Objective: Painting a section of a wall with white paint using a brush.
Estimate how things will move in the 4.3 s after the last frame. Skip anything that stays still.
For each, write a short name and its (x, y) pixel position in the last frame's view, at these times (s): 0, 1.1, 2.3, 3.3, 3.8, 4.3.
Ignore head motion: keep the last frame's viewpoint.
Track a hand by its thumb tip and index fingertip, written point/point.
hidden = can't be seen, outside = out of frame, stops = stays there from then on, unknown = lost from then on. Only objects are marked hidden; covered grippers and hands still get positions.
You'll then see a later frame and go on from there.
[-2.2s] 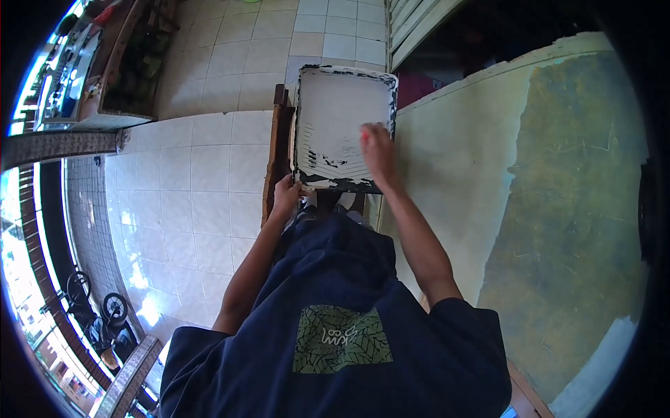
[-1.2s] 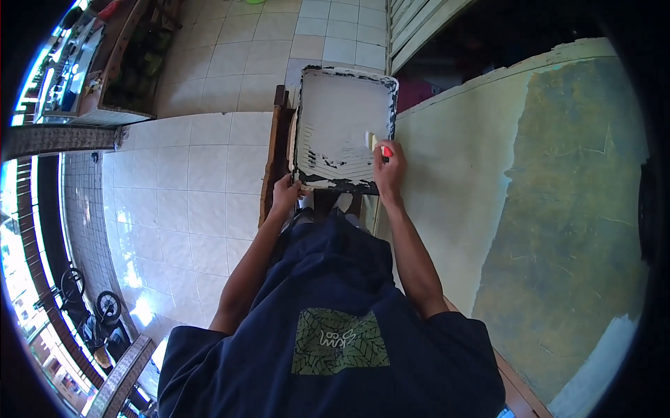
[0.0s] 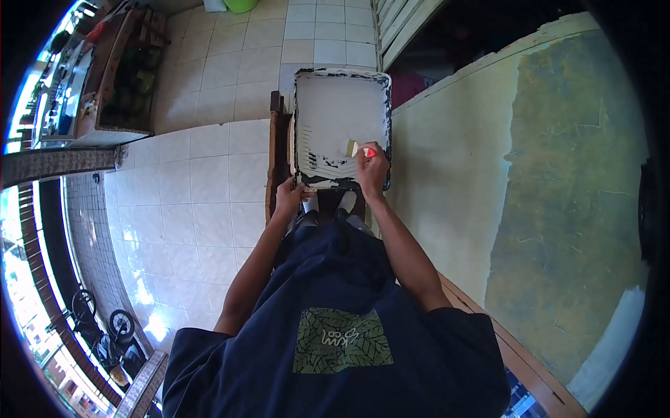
paintbrush with red-tipped wooden handle: (360, 150) (373, 158) (459, 197) hidden hidden hidden
left hand: (302, 181)/(306, 179) (304, 187)/(306, 185) (352, 195)/(339, 179) unknown
right hand: (361, 149)/(364, 146) (376, 162)/(375, 158) (473, 203)/(470, 199) unknown

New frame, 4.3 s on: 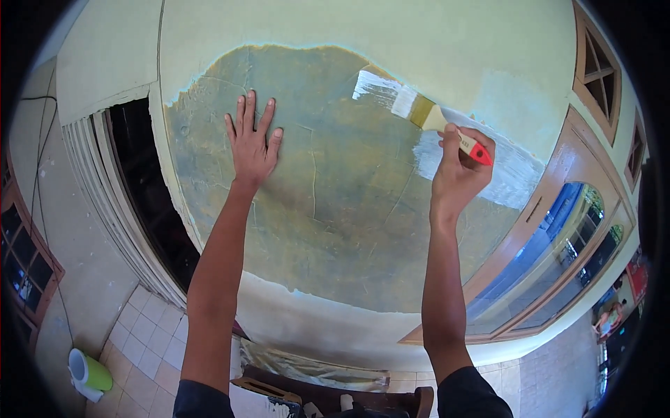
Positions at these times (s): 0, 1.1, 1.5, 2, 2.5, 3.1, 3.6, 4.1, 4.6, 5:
paintbrush with red-tipped wooden handle: (438, 121) (382, 109) (448, 126) (456, 125) (485, 142) (483, 139) (459, 128) (503, 147) (453, 144) (437, 157)
left hand: (281, 129)/(272, 99) (288, 128)/(281, 99) (289, 129)/(282, 99) (295, 129)/(288, 98) (300, 129)/(293, 98) unknown
right hand: (449, 126)/(457, 126) (376, 121)/(378, 112) (455, 135)/(460, 132) (463, 137)/(469, 134) (490, 148)/(496, 146) (486, 146)/(492, 142) (466, 139)/(472, 135) (507, 154)/(513, 153) (457, 156)/(463, 152) (420, 172)/(429, 162)

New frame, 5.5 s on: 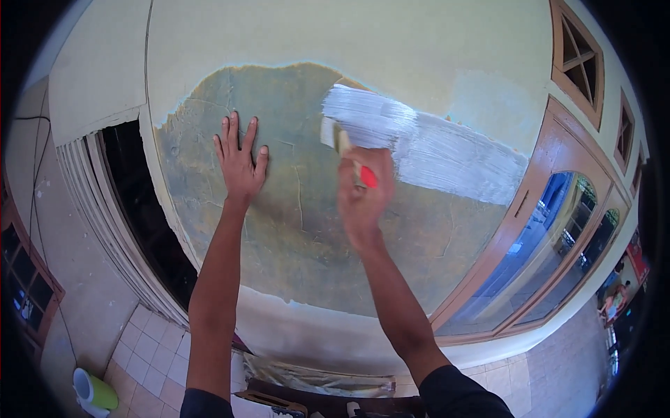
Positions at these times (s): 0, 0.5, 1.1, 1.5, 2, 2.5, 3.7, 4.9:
paintbrush with red-tipped wooden handle: (347, 149) (405, 165) (409, 178) (385, 183) (407, 184) (382, 186) (509, 176) (440, 155)
right hand: (348, 161)/(350, 153) (391, 180)/(394, 173) (413, 189)/(416, 187) (369, 200)/(369, 194) (407, 199)/(412, 194) (370, 204)/(371, 201) (498, 177)/(505, 172) (438, 175)/(449, 167)

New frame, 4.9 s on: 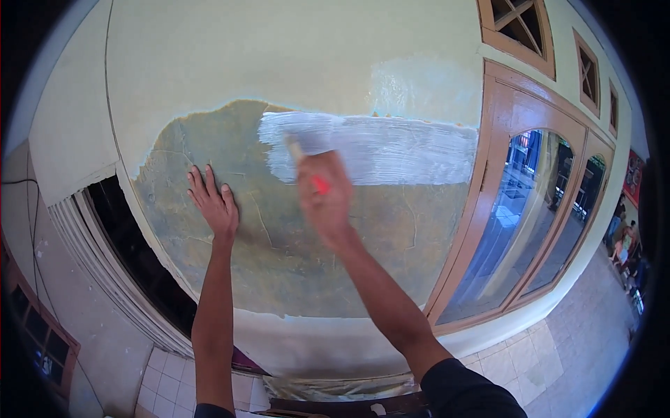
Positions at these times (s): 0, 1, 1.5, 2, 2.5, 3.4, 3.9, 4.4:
paintbrush with red-tipped wooden handle: (301, 159) (367, 184) (289, 193) (187, 195) (220, 187) (163, 169) (198, 145) (189, 141)
right hand: (309, 176)/(310, 167) (353, 199)/(350, 195) (295, 206)/(292, 202) (186, 208)/(179, 205) (218, 190)/(209, 186) (165, 184)/(152, 180) (195, 149)/(188, 147) (193, 141)/(189, 140)

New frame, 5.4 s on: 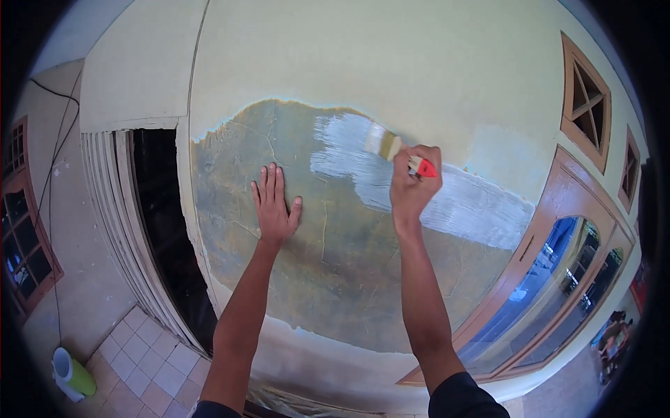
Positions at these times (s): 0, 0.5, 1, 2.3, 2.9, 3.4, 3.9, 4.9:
paintbrush with red-tipped wooden handle: (399, 152) (405, 148) (398, 151) (335, 177) (329, 198) (395, 220) (318, 196) (429, 204)
right hand: (403, 153)/(408, 152) (409, 149)/(414, 150) (405, 155)/(411, 155) (338, 188)/(338, 180) (319, 208)/(316, 198) (390, 226)/(394, 223) (315, 213)/(316, 207) (429, 216)/(436, 211)

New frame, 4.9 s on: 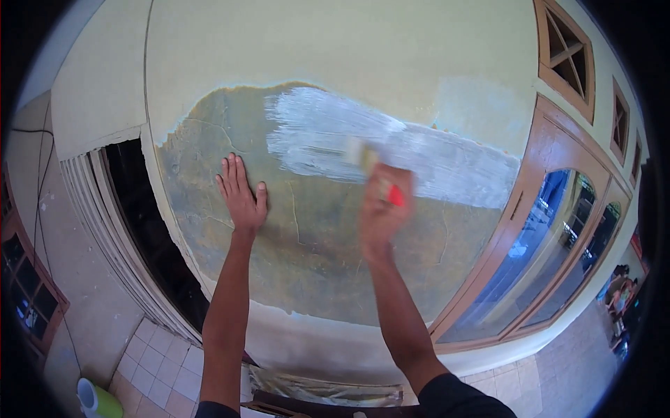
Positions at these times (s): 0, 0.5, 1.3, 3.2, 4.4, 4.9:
paintbrush with red-tipped wooden handle: (374, 166) (327, 161) (430, 175) (298, 160) (420, 298) (303, 355)
right hand: (376, 181)/(383, 174) (320, 176)/(319, 169) (430, 186)/(432, 180) (308, 170)/(309, 168) (435, 305)/(440, 305) (312, 353)/(315, 346)

